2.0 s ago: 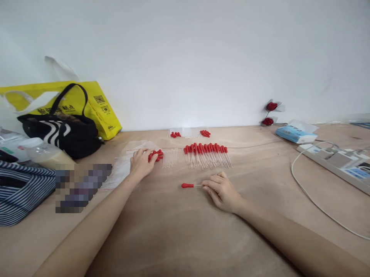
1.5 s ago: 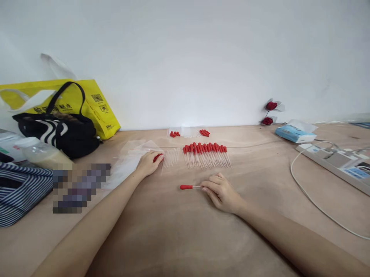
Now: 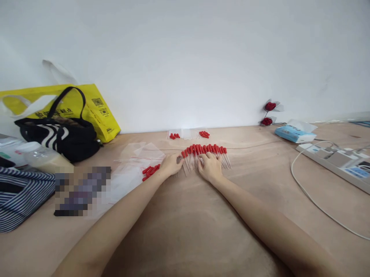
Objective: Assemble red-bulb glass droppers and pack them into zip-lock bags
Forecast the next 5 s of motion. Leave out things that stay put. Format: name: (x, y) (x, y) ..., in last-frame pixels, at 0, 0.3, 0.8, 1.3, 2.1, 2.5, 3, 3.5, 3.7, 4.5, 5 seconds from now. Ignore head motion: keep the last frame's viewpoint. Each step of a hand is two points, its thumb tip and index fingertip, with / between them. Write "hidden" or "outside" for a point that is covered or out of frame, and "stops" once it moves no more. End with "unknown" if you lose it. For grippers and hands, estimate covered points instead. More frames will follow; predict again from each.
bunch of clear glass tubes: (173, 165) (173, 172) stops
red rubber bulb: hidden hidden hidden (152, 181) (184, 182) (182, 188) (185, 197) (183, 194) (182, 192) (187, 153) hidden
clear glass tube: hidden hidden (184, 173) (201, 178) (197, 183) (197, 190) (196, 194) (195, 192) (195, 191) (192, 163) hidden
left hand: (183, 160)/(185, 158) (183, 164)/(184, 164) (157, 174)/(158, 172) (160, 179)/(156, 181) (185, 185)/(188, 184) (186, 189)/(187, 190) (190, 196)/(190, 198) (187, 193)/(188, 195) (186, 192)/(186, 194) (162, 174)/(159, 167) (159, 174)/(157, 170)
right hand: (200, 160)/(199, 158) (192, 167)/(193, 169) (188, 173)/(189, 176) (210, 183)/(203, 182) (203, 187)/(197, 187) (203, 193)/(197, 193) (202, 194)/(198, 194) (199, 195)/(195, 191) (202, 193)/(198, 192) (193, 164)/(191, 164) (186, 162)/(187, 160)

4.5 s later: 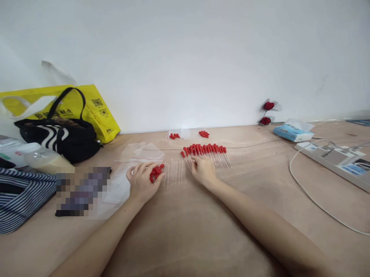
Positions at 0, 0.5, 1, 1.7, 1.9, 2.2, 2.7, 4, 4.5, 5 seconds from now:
red rubber bulb: hidden hidden (153, 174) (188, 191) (188, 191) (188, 191) (189, 197) (180, 196) (191, 152) hidden
clear glass tube: hidden hidden (177, 174) (206, 183) (199, 190) (196, 191) (197, 196) (191, 194) (195, 162) hidden
left hand: (162, 173)/(160, 167) (159, 174)/(157, 170) (159, 171)/(157, 169) (189, 193)/(190, 192) (189, 193)/(193, 190) (189, 192)/(192, 190) (190, 197)/(192, 200) (181, 196)/(180, 199) (155, 173)/(154, 168) (160, 174)/(157, 173)
right hand: (193, 163)/(191, 163) (186, 162)/(187, 160) (181, 167)/(183, 171) (211, 185)/(205, 183) (206, 193)/(200, 190) (203, 195)/(197, 193) (204, 193)/(198, 196) (197, 192)/(197, 193) (195, 160)/(195, 163) (183, 166)/(186, 169)

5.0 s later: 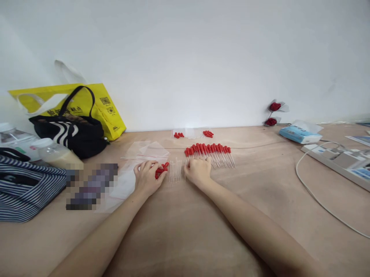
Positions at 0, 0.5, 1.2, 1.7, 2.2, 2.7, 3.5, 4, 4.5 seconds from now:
red rubber bulb: hidden (167, 169) (188, 181) (187, 181) (186, 182) (190, 190) (192, 188) (191, 188) (181, 157)
clear glass tube: hidden (184, 169) (201, 182) (201, 182) (198, 184) (200, 188) (201, 188) (199, 187) (190, 174)
left hand: (165, 171)/(162, 170) (168, 170)/(169, 166) (190, 184)/(185, 185) (191, 183)/(188, 180) (190, 185)/(192, 183) (194, 191)/(195, 191) (196, 190)/(197, 191) (194, 189)/(195, 189) (187, 162)/(183, 158)
right hand: (188, 164)/(191, 167) (191, 168)/(191, 168) (208, 186)/(201, 184) (208, 186)/(201, 183) (207, 188)/(199, 186) (211, 190)/(201, 189) (207, 188)/(203, 189) (205, 189)/(199, 186) (200, 189)/(197, 178)

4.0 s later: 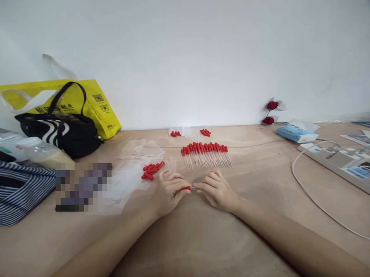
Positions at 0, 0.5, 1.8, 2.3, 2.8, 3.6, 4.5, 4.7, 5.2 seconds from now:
pile of red rubber bulbs: (152, 170) (152, 170) (165, 169) (164, 172) (164, 175) stops
red rubber bulb: (186, 189) (176, 157) (180, 150) stops
clear glass tube: (195, 188) (186, 174) (186, 162) (186, 162) (186, 162) (186, 162) hidden hidden hidden
red rubber bulb: hidden hidden hidden (175, 166) (176, 164) (186, 180) (184, 187) (187, 190) (188, 195)
clear glass tube: hidden hidden hidden hidden (190, 172) (199, 181) (196, 186) (197, 190) (197, 193)
left hand: (189, 189)/(191, 189) (182, 162)/(179, 157) (170, 170)/(172, 163) unknown
right hand: (201, 190)/(195, 186) (196, 189)/(193, 178) (198, 185)/(196, 186) (184, 174)/(188, 176) (191, 174)/(194, 178) (209, 186)/(199, 181) (211, 189)/(197, 186) (211, 191)/(200, 190) (208, 194)/(197, 192)

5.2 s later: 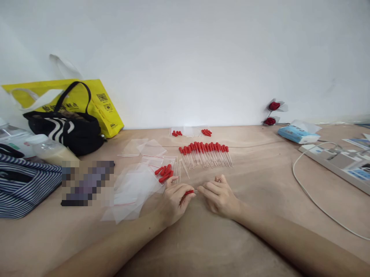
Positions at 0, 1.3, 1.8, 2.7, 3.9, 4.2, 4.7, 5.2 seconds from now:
red rubber bulb: (188, 193) (181, 151) hidden hidden hidden hidden hidden hidden
clear glass tube: (197, 192) (185, 162) hidden hidden hidden hidden hidden hidden
red rubber bulb: hidden hidden hidden (168, 161) (181, 190) (187, 198) (185, 193) (181, 148)
clear glass tube: (186, 169) (186, 169) (186, 169) (186, 165) (196, 189) (199, 197) (197, 192) (183, 162)
left hand: (192, 193)/(194, 195) (190, 147)/(184, 145) (174, 157)/(172, 158) (174, 163)/(171, 163) (186, 190)/(189, 191) (189, 200)/(191, 201) (191, 194)/(194, 194) (187, 151)/(181, 148)
right hand: (208, 192)/(198, 190) (207, 183)/(201, 178) (203, 183)/(201, 184) (188, 172)/(189, 172) (208, 193)/(198, 190) (212, 196)/(202, 196) (203, 195)/(197, 195) (205, 194)/(198, 190)

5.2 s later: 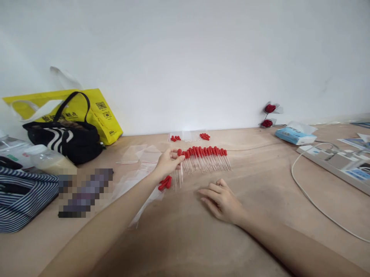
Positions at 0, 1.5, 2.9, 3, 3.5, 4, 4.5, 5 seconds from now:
red rubber bulb: hidden (163, 182) (183, 187) (183, 187) (185, 194) (186, 200) (183, 184) (177, 158)
clear glass tube: hidden (177, 179) (198, 186) (197, 188) (196, 195) (198, 197) (196, 186) (188, 174)
left hand: (186, 157)/(180, 154) (169, 183)/(168, 182) (187, 187)/(189, 187) (188, 188)/(189, 188) (189, 195)/(190, 198) (191, 201)/(193, 204) (189, 189)/(188, 183) (181, 162)/(182, 165)
right hand: (205, 200)/(198, 195) (183, 176)/(185, 176) (206, 192)/(198, 187) (206, 194)/(198, 187) (209, 197)/(198, 195) (206, 198)/(201, 199) (203, 192)/(196, 190) (201, 196)/(196, 182)

